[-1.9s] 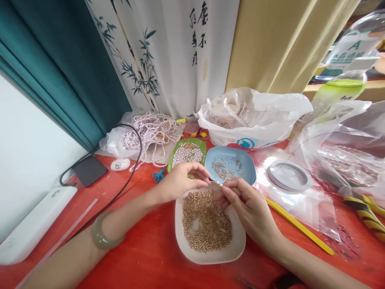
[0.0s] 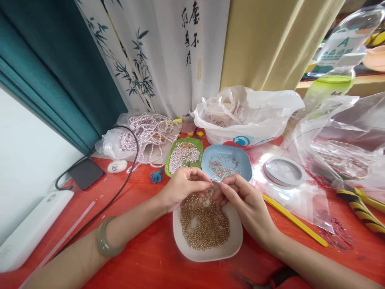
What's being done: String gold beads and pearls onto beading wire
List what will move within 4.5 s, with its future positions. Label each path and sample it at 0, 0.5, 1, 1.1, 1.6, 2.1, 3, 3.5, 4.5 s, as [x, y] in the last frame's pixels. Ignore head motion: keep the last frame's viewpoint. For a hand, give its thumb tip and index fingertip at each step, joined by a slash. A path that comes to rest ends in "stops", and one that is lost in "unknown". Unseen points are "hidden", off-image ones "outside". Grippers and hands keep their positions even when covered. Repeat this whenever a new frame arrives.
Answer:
left hand: [196, 185]/[194, 183] [193, 179]/[193, 176] [193, 179]/[191, 176] [194, 179]/[191, 176] [197, 183]/[193, 179] [195, 180]/[196, 181] [186, 196]/[192, 201] [177, 192]/[185, 199] [176, 170]/[180, 172]

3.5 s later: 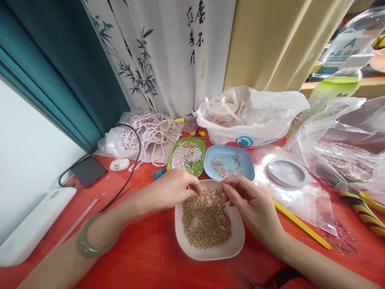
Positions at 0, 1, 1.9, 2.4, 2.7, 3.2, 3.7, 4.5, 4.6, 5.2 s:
thin beading wire with beads: [221, 183] [218, 182] [216, 187] [214, 187] [215, 186] [215, 186] [215, 186] [214, 190] stops
left hand: [180, 191]/[188, 199] [179, 170]/[182, 172] [196, 182]/[196, 179] [199, 187]/[199, 185] [193, 187]/[194, 182] [181, 201]/[188, 210] [184, 205]/[186, 210] [196, 186]/[192, 185] stops
right hand: [210, 187]/[206, 189] [209, 188]/[203, 190] [204, 192]/[203, 200] [204, 193]/[201, 199] [203, 190]/[201, 197] [204, 191]/[202, 196] [203, 191]/[202, 197] [203, 195]/[201, 203] stops

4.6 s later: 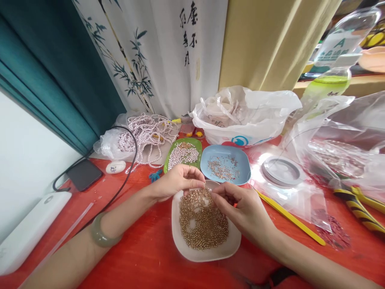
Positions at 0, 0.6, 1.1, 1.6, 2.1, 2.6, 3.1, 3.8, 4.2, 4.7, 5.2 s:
pale pink pearl: hidden hidden hidden hidden hidden hidden hidden [205, 174] [207, 180] [207, 182] [210, 187]
left hand: [192, 186]/[188, 185] [192, 186]/[189, 185] [191, 185]/[188, 184] [190, 190]/[188, 184] [171, 199]/[178, 210] [165, 168]/[168, 171] [170, 166]/[173, 167] [189, 176]/[187, 173] [192, 181]/[189, 179] [192, 184]/[188, 180] [195, 189]/[192, 185]

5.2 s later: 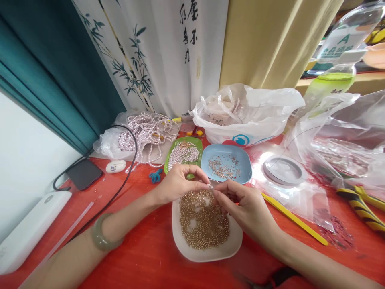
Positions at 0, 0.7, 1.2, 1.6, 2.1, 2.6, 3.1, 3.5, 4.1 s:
thin beading wire with beads: [212, 188] [211, 186] [212, 186] [212, 186] [211, 187] [214, 192] [212, 197] stops
left hand: [196, 188]/[193, 185] [195, 185]/[197, 184] [178, 213]/[183, 220] [181, 218]/[183, 223] [183, 222]/[185, 228] [186, 200]/[188, 199] [191, 194]/[189, 191] [192, 197]/[190, 194] [193, 197]/[189, 193]
right hand: [199, 193]/[198, 200] [198, 192]/[194, 195] [200, 190]/[197, 195] [199, 190]/[197, 195] [199, 191]/[196, 196] [202, 196]/[200, 205] [202, 203]/[200, 211] stops

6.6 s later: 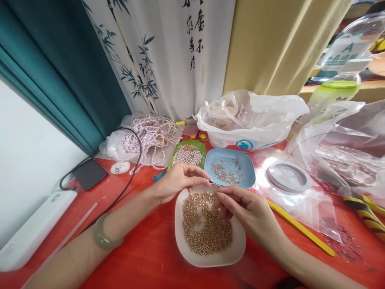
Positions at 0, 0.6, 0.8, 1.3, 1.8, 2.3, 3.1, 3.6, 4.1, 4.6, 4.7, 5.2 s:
pale pink pearl: [210, 181] [212, 189] [211, 189] [211, 192] [212, 193] hidden hidden hidden hidden hidden hidden hidden
left hand: [194, 183]/[193, 181] [197, 191]/[194, 186] [197, 191]/[195, 187] [197, 193]/[192, 188] [198, 195]/[194, 190] [200, 196]/[199, 196] [195, 187]/[196, 187] [199, 233]/[203, 237] [197, 190]/[196, 191] [197, 189]/[196, 189] stops
right hand: [203, 195]/[198, 201] [201, 200]/[199, 209] [201, 200]/[199, 209] [200, 201]/[199, 211] [200, 202]/[198, 209] [200, 202]/[195, 205] [204, 196]/[199, 203] [206, 190]/[204, 200] [204, 193]/[202, 203] [203, 196]/[203, 207] [203, 197]/[203, 208] [204, 198]/[205, 209]

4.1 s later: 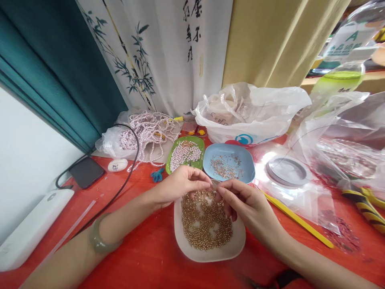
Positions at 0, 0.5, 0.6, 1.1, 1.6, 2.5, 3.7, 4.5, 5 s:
left hand: [197, 185]/[196, 187] [196, 184]/[195, 185] [196, 184]/[195, 185] [197, 185]/[196, 183] [198, 190]/[196, 185] [173, 167]/[173, 168] [195, 184]/[193, 180] [197, 188]/[196, 185] [195, 181]/[196, 180]
right hand: [203, 189]/[202, 199] [202, 192]/[202, 203] [203, 193]/[203, 204] [204, 194]/[205, 205] [202, 193]/[203, 204] [203, 190]/[201, 201] [202, 191]/[200, 203] [201, 191]/[199, 202] [200, 192]/[196, 193]

